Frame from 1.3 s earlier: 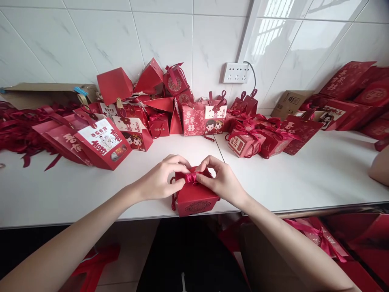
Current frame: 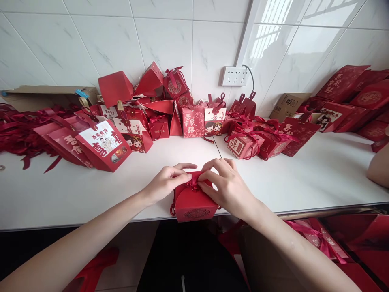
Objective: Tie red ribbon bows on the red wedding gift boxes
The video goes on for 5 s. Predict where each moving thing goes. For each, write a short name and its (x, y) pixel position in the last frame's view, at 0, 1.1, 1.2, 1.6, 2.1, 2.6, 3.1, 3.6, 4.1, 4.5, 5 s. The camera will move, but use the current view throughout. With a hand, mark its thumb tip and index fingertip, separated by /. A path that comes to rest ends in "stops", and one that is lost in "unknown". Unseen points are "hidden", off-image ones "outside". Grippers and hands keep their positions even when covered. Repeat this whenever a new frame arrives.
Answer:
left hand: (193, 174)/(194, 188) (183, 173)/(179, 185) (181, 177)/(175, 191) (182, 192)/(176, 201) (177, 187)/(175, 194) (175, 188)/(170, 202) (175, 171)/(175, 172) (195, 163)/(192, 157) (196, 180)/(197, 184) (198, 187)/(197, 191) (180, 187)/(173, 200)
right hand: (201, 179)/(200, 183) (211, 181)/(210, 185) (214, 184)/(213, 189) (204, 190)/(221, 202) (204, 184)/(214, 194) (207, 189)/(219, 196) (212, 176)/(215, 185) (212, 173)/(217, 172) (198, 161)/(200, 152) (191, 168)/(194, 160) (206, 186)/(221, 199)

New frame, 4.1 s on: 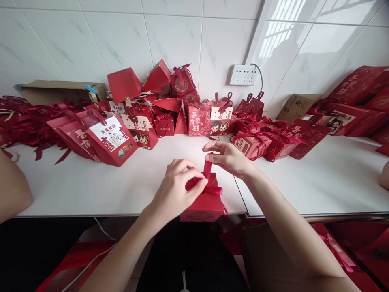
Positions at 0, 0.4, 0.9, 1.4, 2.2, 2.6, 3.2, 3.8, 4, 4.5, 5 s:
red gift box with round emblem and ribbon bow: (202, 200) (205, 198) (201, 196) (201, 196) (201, 197) (202, 197) (202, 196) (199, 198) (202, 198) (200, 197) (191, 186)
left hand: (202, 177)/(203, 182) (203, 185)/(202, 188) (185, 183)/(178, 196) (182, 185)/(175, 201) (185, 182)/(181, 194) (185, 184)/(179, 199) (184, 183)/(178, 198) (184, 184)/(172, 201) (184, 185)/(175, 202) (163, 179)/(170, 174) (167, 182)/(166, 176)
right hand: (205, 159)/(206, 150) (196, 166)/(199, 158) (211, 184)/(225, 198) (215, 181)/(225, 195) (215, 191)/(219, 197) (215, 189)/(221, 197) (218, 184)/(229, 195) (214, 193)/(226, 208) (216, 190)/(230, 200) (221, 198)/(226, 181) (212, 198)/(211, 172)

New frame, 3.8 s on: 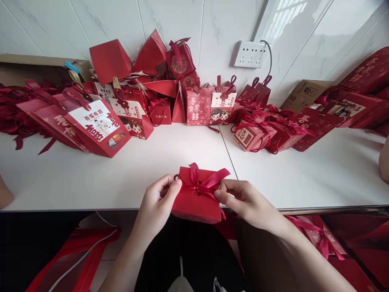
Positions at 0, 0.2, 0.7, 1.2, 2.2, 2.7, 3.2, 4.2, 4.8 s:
red gift box with round emblem and ribbon bow: (198, 195) (200, 194) (198, 193) (188, 180) (189, 190) stops
left hand: (180, 179)/(167, 197) (181, 180)/(170, 198) (156, 173)/(165, 167) (161, 176)/(161, 170) (163, 181)/(162, 189) (179, 214)/(176, 239) (183, 220)/(185, 236) (183, 176)/(188, 178) (168, 168)/(170, 167)
right hand: (214, 190)/(226, 205) (217, 186)/(231, 196) (221, 194)/(226, 175) (211, 194)/(211, 166) (203, 218)/(205, 156) (196, 210)/(200, 158) (198, 205)/(200, 158) (191, 241)/(187, 226) (228, 203)/(219, 193)

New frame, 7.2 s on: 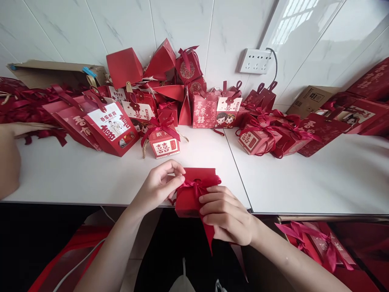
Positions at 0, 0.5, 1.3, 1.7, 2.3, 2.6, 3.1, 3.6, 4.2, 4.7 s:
red gift box with round emblem and ribbon bow: (196, 191) (199, 191) (202, 191) (203, 191) (201, 192) (200, 192) (200, 191) (200, 189) (202, 190) (204, 189)
left hand: (184, 176)/(181, 177) (195, 183)/(191, 183) (197, 184)/(191, 184) (196, 180)/(191, 183) (187, 179)/(184, 180) (178, 177)/(165, 195) (180, 181)/(171, 199) (184, 179)/(175, 195) (184, 177)/(173, 194) (187, 186)/(183, 191)
right hand: (210, 226)/(204, 223) (202, 242)/(193, 241) (218, 216)/(227, 236) (236, 180)/(241, 203) (214, 173)/(229, 190) (214, 171)/(228, 190) (217, 174)/(224, 190) (187, 236)/(186, 205) (207, 273)/(206, 257) (209, 212)/(218, 159)

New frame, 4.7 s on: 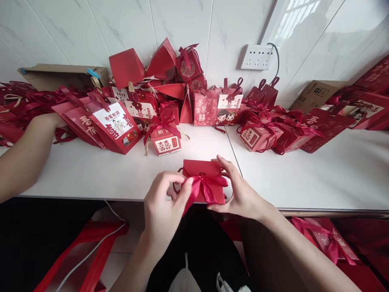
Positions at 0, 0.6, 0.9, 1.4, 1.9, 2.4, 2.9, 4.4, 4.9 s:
red gift box with round emblem and ribbon bow: (204, 183) (226, 195) (236, 196) (327, 194) (342, 213) outside outside hidden hidden
left hand: (187, 181)/(184, 185) (237, 228)/(245, 238) (235, 229)/(241, 246) (244, 194)/(245, 178) (239, 197)/(240, 178) (227, 191)/(240, 177) (226, 191)/(240, 177) (233, 204)/(243, 183) (150, 130)/(146, 127)
right hand: (209, 206)/(217, 155) (229, 216)/(264, 176) (237, 218)/(279, 180) (373, 220)/(349, 183) outside/(348, 210) outside outside/(332, 284) unknown

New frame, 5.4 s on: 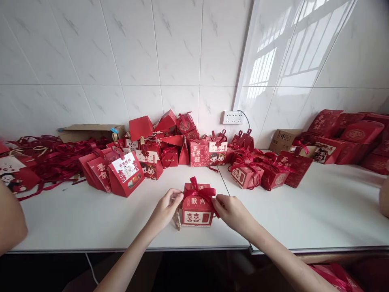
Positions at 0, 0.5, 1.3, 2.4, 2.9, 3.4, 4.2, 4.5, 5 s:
red gift box with cream double-happiness label and ribbon: (198, 208) (200, 212) (201, 212) (203, 212) (210, 222) (210, 223) (213, 211) (213, 211) (199, 220)
left hand: (184, 195)/(184, 197) (150, 188)/(144, 196) (183, 140)/(184, 127) (191, 200)/(181, 209) (179, 178)/(170, 192) (197, 143)/(213, 142) (182, 175)/(169, 190) (205, 206)/(194, 212) (185, 210)/(173, 217)
right hand: (211, 197)/(220, 213) (257, 176)/(256, 186) (226, 135)/(211, 139) (217, 202)/(231, 204) (245, 178)/(240, 181) (246, 149)/(219, 149) (251, 170)/(266, 192) (223, 206)/(233, 215) (219, 209)/(228, 219)

